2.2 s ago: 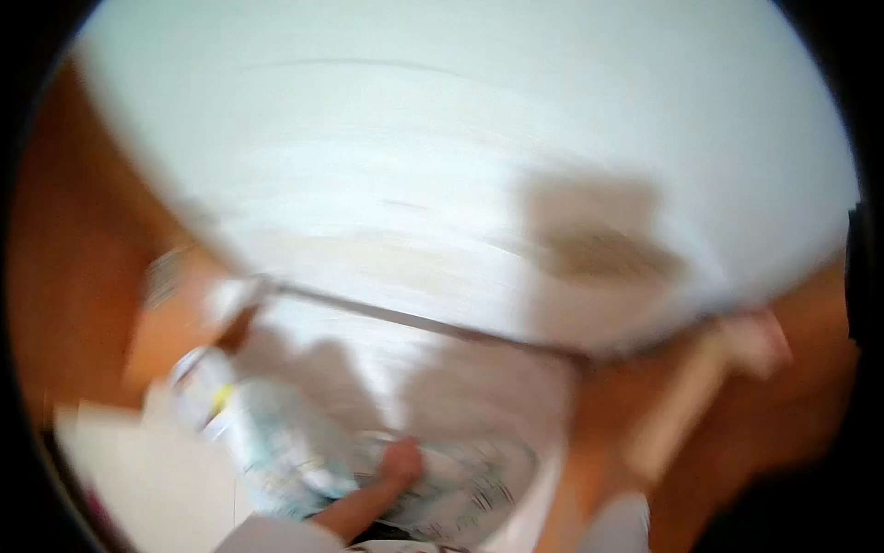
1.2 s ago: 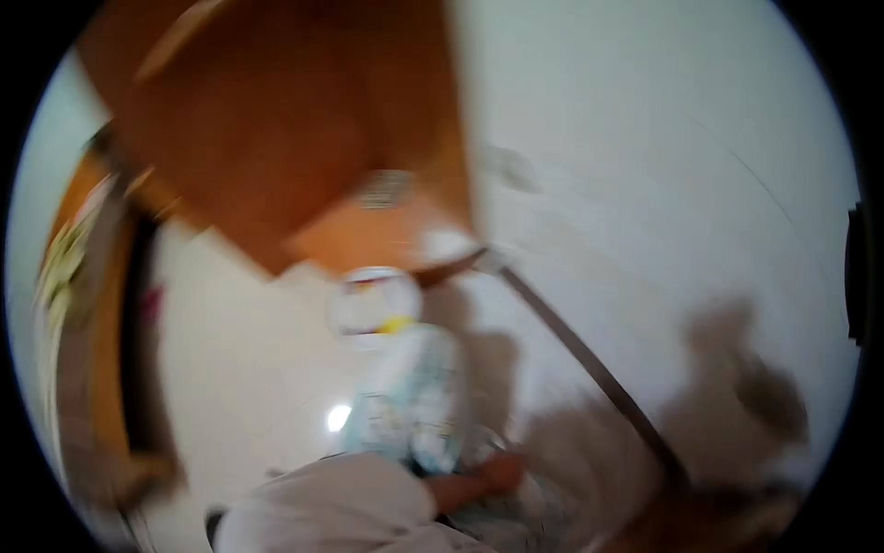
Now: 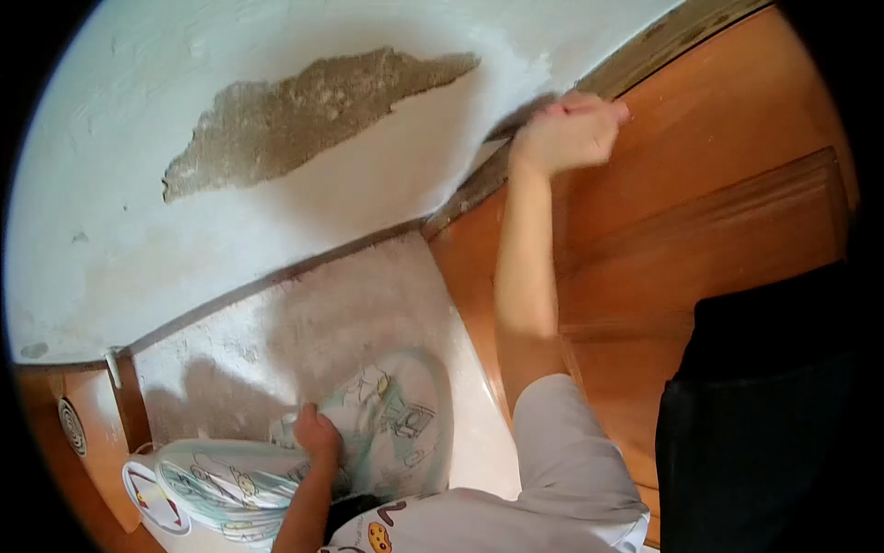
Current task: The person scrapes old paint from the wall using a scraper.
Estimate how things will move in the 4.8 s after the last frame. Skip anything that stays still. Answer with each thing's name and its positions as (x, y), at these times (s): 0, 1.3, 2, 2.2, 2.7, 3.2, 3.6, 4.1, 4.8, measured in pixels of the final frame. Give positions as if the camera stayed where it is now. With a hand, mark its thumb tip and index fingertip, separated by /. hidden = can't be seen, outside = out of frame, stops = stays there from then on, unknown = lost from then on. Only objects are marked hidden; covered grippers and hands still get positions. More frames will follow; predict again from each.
blue-handled metal scraper: (514, 133) (502, 145) (574, 80) (566, 75) (605, 56) (644, 58) (550, 59) (634, 34) (480, 356)
right hand: (646, 127)/(588, 118) (621, 133)/(563, 135) (735, 90)/(659, 57) (728, 82)/(655, 57) (756, 96)/(679, 61) (771, 109)/(701, 71) (744, 71)/(667, 42) (793, 102)/(717, 47) (541, 315)/(513, 328)

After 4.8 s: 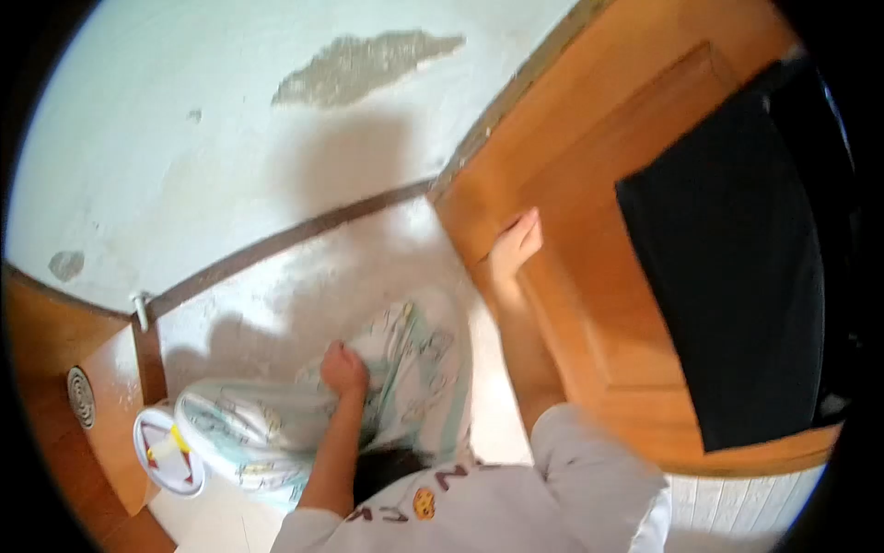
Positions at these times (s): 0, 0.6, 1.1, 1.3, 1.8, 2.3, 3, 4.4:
blue-handled metal scraper: (492, 252) (538, 337) (508, 353) (489, 350) (492, 366) (440, 352) (250, 285) (96, 285)
left hand: (346, 349)/(342, 347) (337, 361)/(334, 360) (338, 363)/(335, 361) (346, 362)/(342, 359) (348, 366)/(339, 360) (376, 396)/(340, 356) (376, 392)/(342, 355) (358, 372)/(344, 350)
right hand: (536, 210)/(516, 226) (570, 280)/(557, 297) (536, 321)/(524, 324) (515, 337)/(505, 334) (489, 365)/(494, 363) (479, 381)/(487, 374) (262, 295)/(274, 287) (96, 281)/(98, 280)

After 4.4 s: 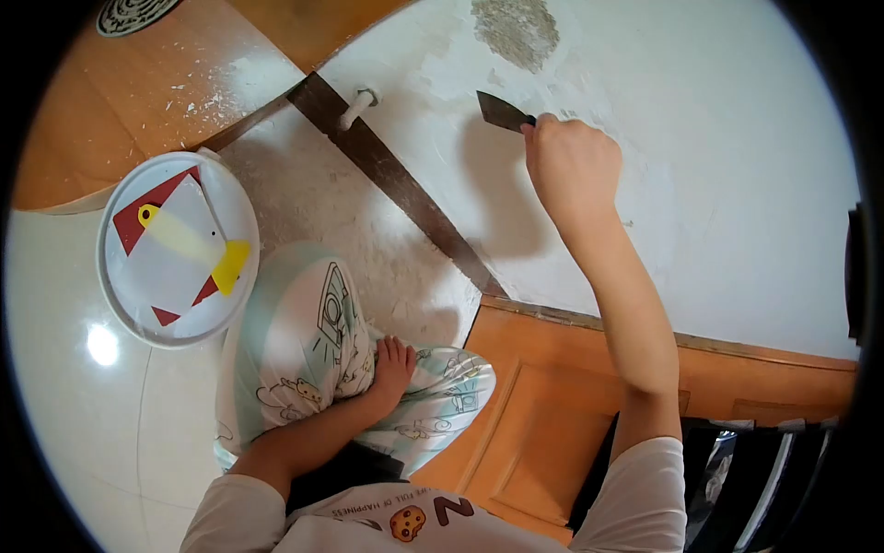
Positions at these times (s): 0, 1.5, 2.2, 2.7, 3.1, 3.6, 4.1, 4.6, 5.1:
blue-handled metal scraper: (525, 122) (482, 113) (478, 119) (457, 120) (481, 126) (481, 147) (459, 45) (481, 37) (509, 47)
left hand: (401, 368)/(407, 344) (398, 366)/(405, 344) (398, 369)/(405, 344) (399, 370)/(404, 344) (397, 377)/(406, 346) (430, 381)/(425, 357) (386, 284)/(378, 271) (391, 290)/(387, 284) (387, 288)/(381, 281)
right hand: (551, 146)/(551, 149) (512, 131)/(512, 134) (511, 139)/(509, 144) (480, 142)/(478, 148) (503, 149)/(498, 153) (494, 167)/(495, 171) (489, 63)/(500, 76) (519, 62)/(524, 68) (539, 82)/(539, 84)

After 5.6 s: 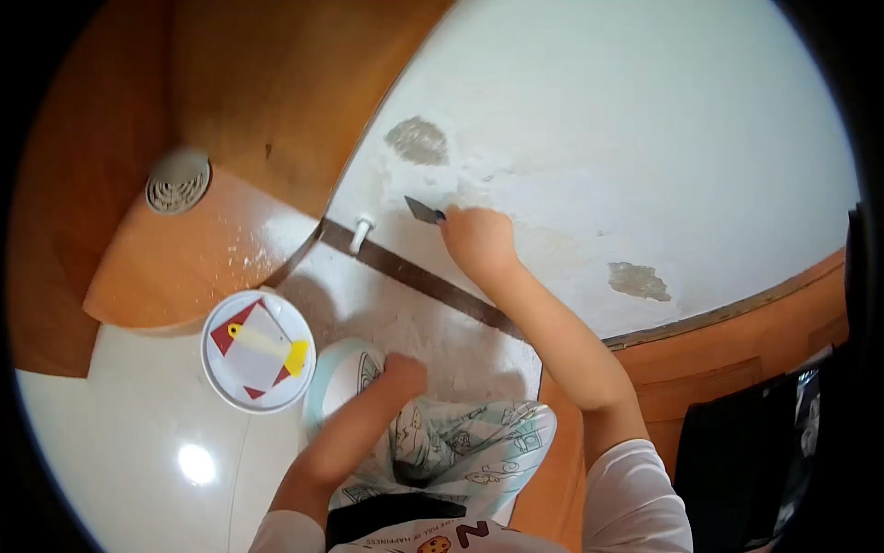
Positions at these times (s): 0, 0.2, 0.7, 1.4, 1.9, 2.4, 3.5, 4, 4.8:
blue-handled metal scraper: (435, 216) (542, 222) (643, 307) (536, 364) (612, 315) (637, 260) (635, 266) (617, 262) (617, 274)
left hand: (424, 386)/(412, 380) (437, 440)/(423, 418) (436, 464)/(438, 417) (441, 466)/(450, 415) (443, 467)/(451, 415) (464, 455)/(458, 412) (476, 444)/(471, 404) stops
right hand: (456, 227)/(459, 228) (559, 236)/(566, 236) (651, 294)/(648, 289) (562, 350)/(553, 350) (650, 314)/(629, 311) (666, 262)/(646, 259) (666, 282)/(648, 277) (642, 272)/(624, 269) (652, 287)/(630, 276)

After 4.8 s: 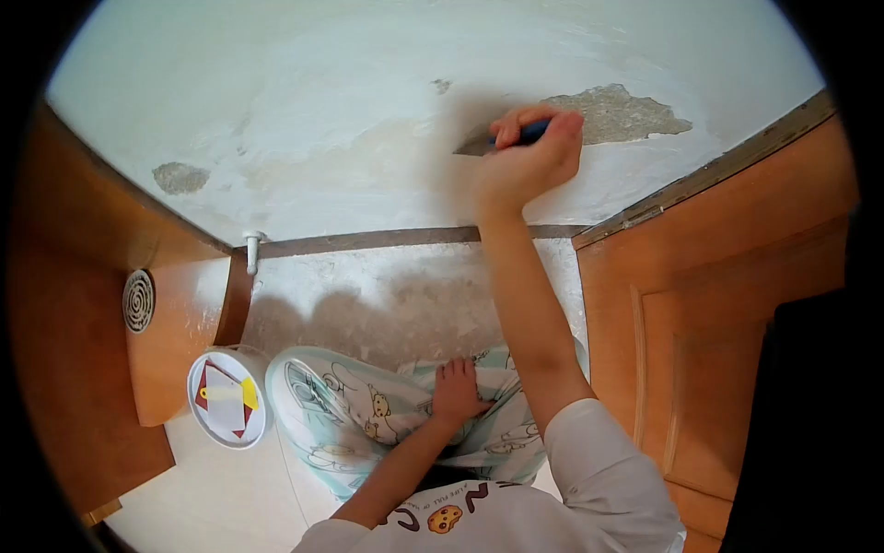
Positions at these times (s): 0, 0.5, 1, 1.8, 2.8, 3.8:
blue-handled metal scraper: (503, 138) (582, 162) (493, 160) (619, 324) (633, 385) (545, 257)
left hand: (490, 401)/(468, 360) (490, 399)/(469, 360) (486, 397)/(467, 360) (458, 432)/(453, 397) (426, 405)/(403, 385) (471, 406)/(450, 391)
right hand: (604, 129)/(540, 128) (606, 144)/(559, 145) (561, 144)/(525, 148) (610, 320)/(612, 311) (646, 379)/(649, 374) (562, 263)/(561, 262)

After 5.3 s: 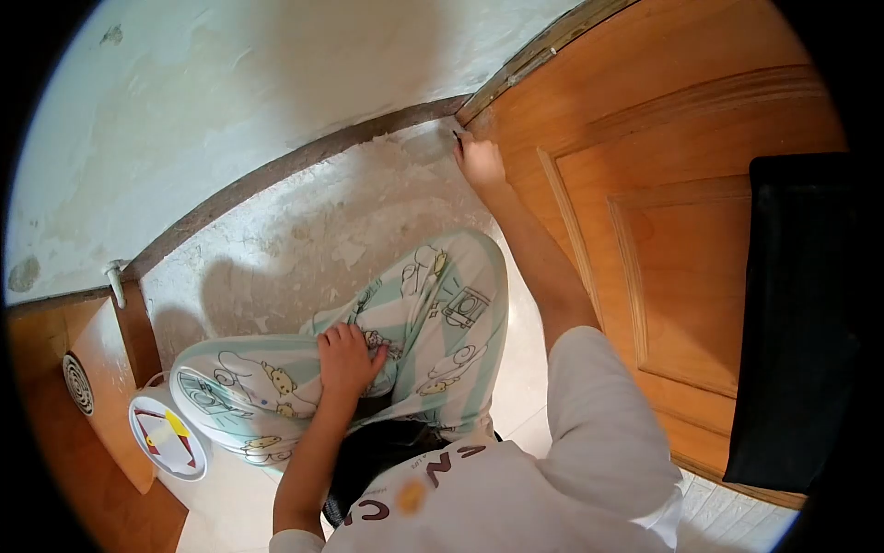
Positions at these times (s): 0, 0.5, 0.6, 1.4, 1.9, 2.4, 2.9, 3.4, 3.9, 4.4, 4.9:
blue-handled metal scraper: (457, 138) (441, 146) (467, 146) (475, 192) (503, 235) (378, 207) (431, 223) (391, 235) (333, 260) (260, 276) (244, 251)
right hand: (454, 143)/(461, 144) (441, 153)/(447, 151) (450, 162)/(456, 161) (474, 197)/(482, 192) (505, 230)/(512, 230) (380, 196)/(391, 191) (438, 225)/(431, 217) (399, 225)/(398, 216) (341, 242)/(340, 233) (272, 253)/(283, 247) (254, 234)/(265, 236)

